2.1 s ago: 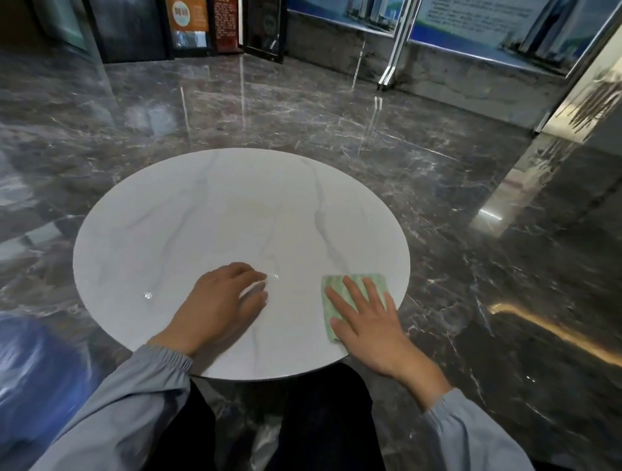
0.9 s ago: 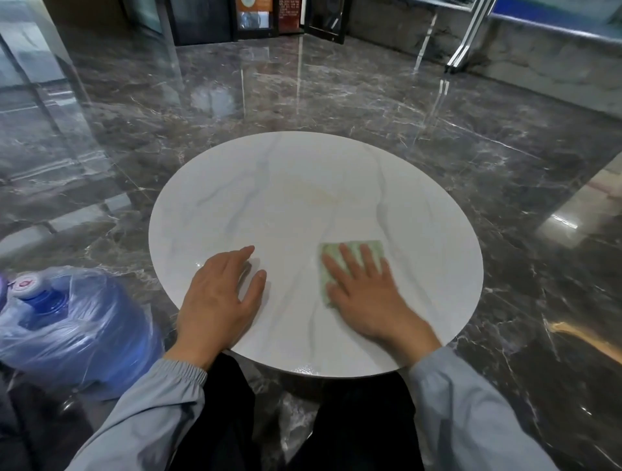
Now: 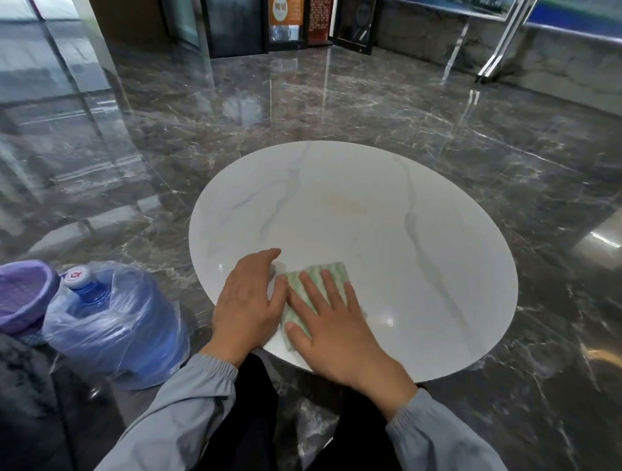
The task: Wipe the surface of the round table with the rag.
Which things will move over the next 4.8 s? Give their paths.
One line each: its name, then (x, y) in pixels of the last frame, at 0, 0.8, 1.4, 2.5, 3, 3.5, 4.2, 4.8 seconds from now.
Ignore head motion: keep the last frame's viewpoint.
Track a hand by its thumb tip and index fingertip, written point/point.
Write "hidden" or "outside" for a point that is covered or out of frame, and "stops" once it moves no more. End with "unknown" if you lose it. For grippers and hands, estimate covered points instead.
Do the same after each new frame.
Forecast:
green striped rag: (319, 301) (317, 301) (309, 333) (216, 225) (255, 276) (254, 223) (271, 221) (257, 205)
left hand: (282, 277)/(277, 251) (349, 318)/(337, 273) (337, 355)/(341, 314) (237, 230)/(236, 208) (275, 288)/(284, 256) (276, 229)/(277, 210) (290, 227)/(293, 208) (275, 211)/(277, 193)
right hand: (289, 321)/(287, 281) (374, 318)/(370, 312) (363, 312)/(358, 306) (309, 311)/(311, 301) (310, 311)/(312, 301) (315, 311)/(315, 301) stops

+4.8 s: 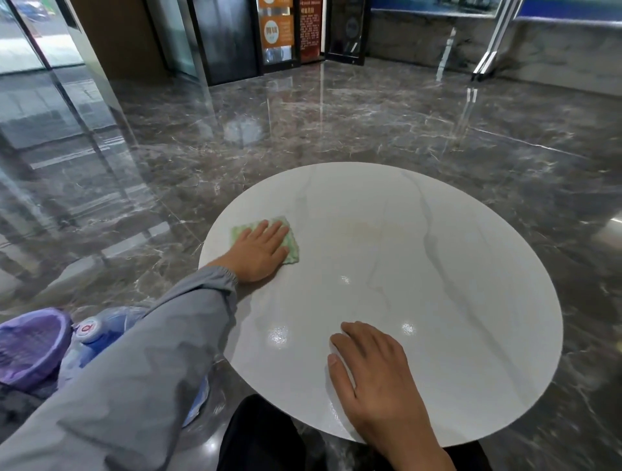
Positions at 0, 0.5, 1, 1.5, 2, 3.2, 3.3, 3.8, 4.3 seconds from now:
green striped rag: (265, 241) (259, 256) (305, 301) (290, 250) (285, 243) (296, 313) (293, 319) (289, 292) (285, 320)
left hand: (285, 246)/(285, 226) (276, 262)/(280, 237) (322, 317)/(335, 283) (309, 256)/(311, 235) (303, 250)/(305, 230) (322, 333)/(325, 292) (320, 336)/(323, 294) (315, 301)/(313, 268) (247, 284)/(240, 260)
right hand: (339, 360)/(336, 346) (340, 361)/(336, 347) (338, 361)/(338, 345) (339, 360)/(337, 349) (341, 359)/(338, 346) (341, 360)/(337, 349) (342, 360)/(337, 349) (343, 361)/(339, 345) (278, 331)/(271, 293)

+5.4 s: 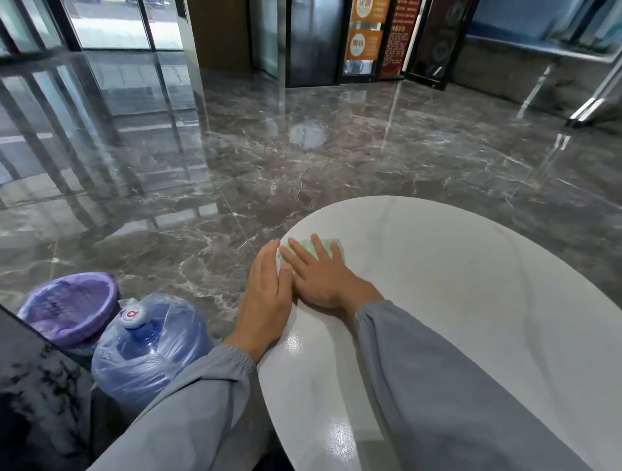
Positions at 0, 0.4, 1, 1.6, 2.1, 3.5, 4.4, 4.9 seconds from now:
green striped rag: (313, 260) (337, 339) (466, 377) (535, 387) (474, 466) outside outside outside
left hand: (282, 264)/(279, 241) (296, 272)/(298, 260) (362, 355)/(365, 346) (372, 370)/(372, 362) (372, 372)/(370, 361) (372, 370)/(370, 363) (367, 365)/(371, 361) (363, 351)/(369, 347)
right hand: (290, 270)/(283, 245) (316, 353)/(310, 307) (446, 383)/(442, 336) (508, 389)/(512, 347) outside/(443, 408) outside/(559, 464) outside outside/(351, 453)

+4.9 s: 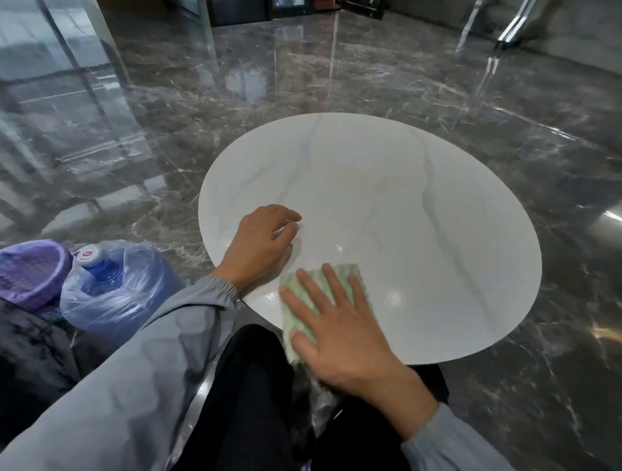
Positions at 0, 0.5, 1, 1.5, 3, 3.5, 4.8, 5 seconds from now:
green striped rag: (323, 306) (345, 265) (386, 246) (410, 234) (458, 221) (359, 225) (323, 223) (368, 221)
left hand: (292, 222)/(298, 222) (227, 219)/(239, 205) (257, 224)/(262, 215) (279, 234)/(281, 227) (291, 246)/(294, 244) stops
right hand: (296, 328)/(285, 283) (315, 276)/(313, 239) (363, 249)/(364, 221) (388, 235)/(389, 210) (437, 224)/(441, 203) (340, 233)/(338, 204) (300, 233)/(297, 206) (348, 226)/(348, 199)

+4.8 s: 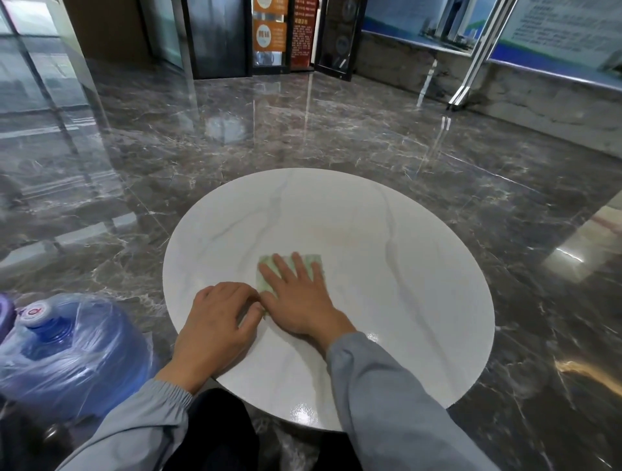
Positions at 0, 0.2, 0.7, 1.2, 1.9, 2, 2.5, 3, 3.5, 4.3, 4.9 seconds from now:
green striped rag: (291, 279) (335, 276) (317, 293) (438, 299) (453, 319) (425, 346) (453, 320) (466, 297) (425, 294) (462, 273) (385, 285)
left hand: (254, 305)/(256, 307) (253, 304)/(256, 306) (254, 303)/(258, 302) (256, 305)/(258, 304) (357, 383)/(356, 373) (358, 384)/(356, 373) (356, 384)/(357, 371) (359, 381)/(356, 369) (350, 365)/(349, 360) (346, 364)/(348, 360) (344, 363)/(348, 359)
right hand: (267, 290)/(265, 262) (316, 280)/(315, 254) (292, 302)/(292, 271) (416, 300)/(418, 275) (428, 321)/(427, 291) (403, 354)/(394, 314) (428, 321)/(425, 291) (450, 298)/(448, 275) (406, 298)/(402, 271) (440, 272)/(440, 262) (372, 293)/(361, 265)

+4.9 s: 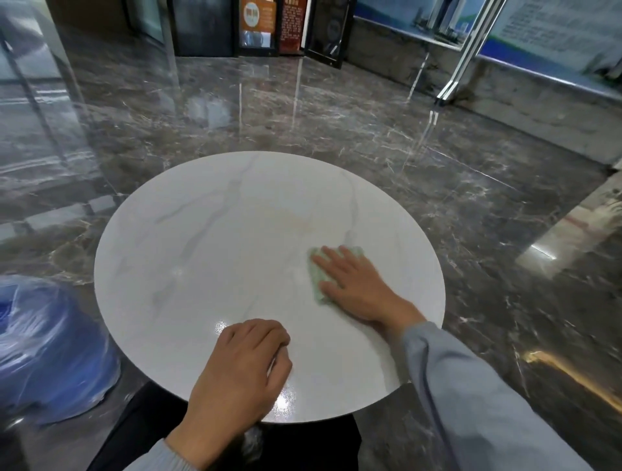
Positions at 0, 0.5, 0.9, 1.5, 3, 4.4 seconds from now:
green striped rag: (338, 274) (324, 278) (420, 274) (415, 314) (154, 316) (154, 239)
left hand: (280, 352)/(286, 349) (279, 354)/(286, 348) (278, 353)/(285, 350) (276, 353)/(285, 350) (178, 323)/(187, 282) (176, 241)/(181, 217)
right hand: (324, 282)/(316, 253) (303, 287)/(298, 258) (407, 273)/(409, 257) (394, 317)/(394, 288) (230, 355)/(234, 332) (217, 332)/(222, 327)

